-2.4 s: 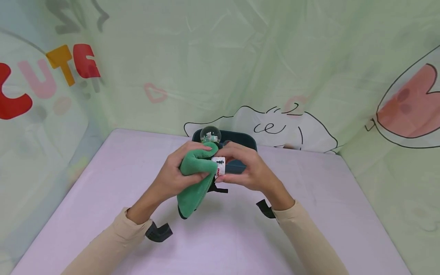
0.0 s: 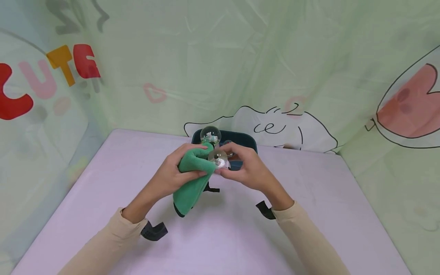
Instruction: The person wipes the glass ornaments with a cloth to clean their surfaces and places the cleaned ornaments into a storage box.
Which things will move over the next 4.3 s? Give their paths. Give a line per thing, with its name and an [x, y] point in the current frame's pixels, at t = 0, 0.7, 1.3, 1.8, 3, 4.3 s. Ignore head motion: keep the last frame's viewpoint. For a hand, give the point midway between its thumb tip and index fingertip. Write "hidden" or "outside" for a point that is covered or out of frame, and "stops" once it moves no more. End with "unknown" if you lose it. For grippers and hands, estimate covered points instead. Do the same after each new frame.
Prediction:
green cleaning cloth: [192, 178] [173, 179] [155, 179] [145, 179] [140, 180] [130, 185]
small glass globe with white base: [219, 160] [234, 153] [241, 149] stops
left hand: [216, 161] [196, 161] [177, 159] [167, 158] [162, 160] [159, 171]
right hand: [227, 162] [242, 149] [248, 145] [248, 148] [253, 144] [254, 169]

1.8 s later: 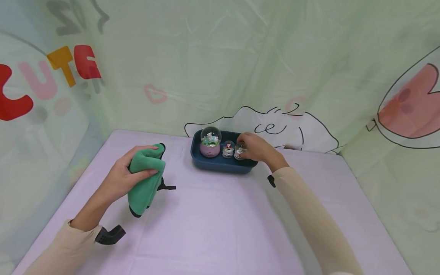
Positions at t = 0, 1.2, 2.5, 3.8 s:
green cleaning cloth: [146, 180] [140, 181] [130, 185] [157, 201]
left hand: [167, 159] [162, 160] [160, 171] [181, 199]
right hand: [249, 149] [253, 144] [254, 169] [263, 176]

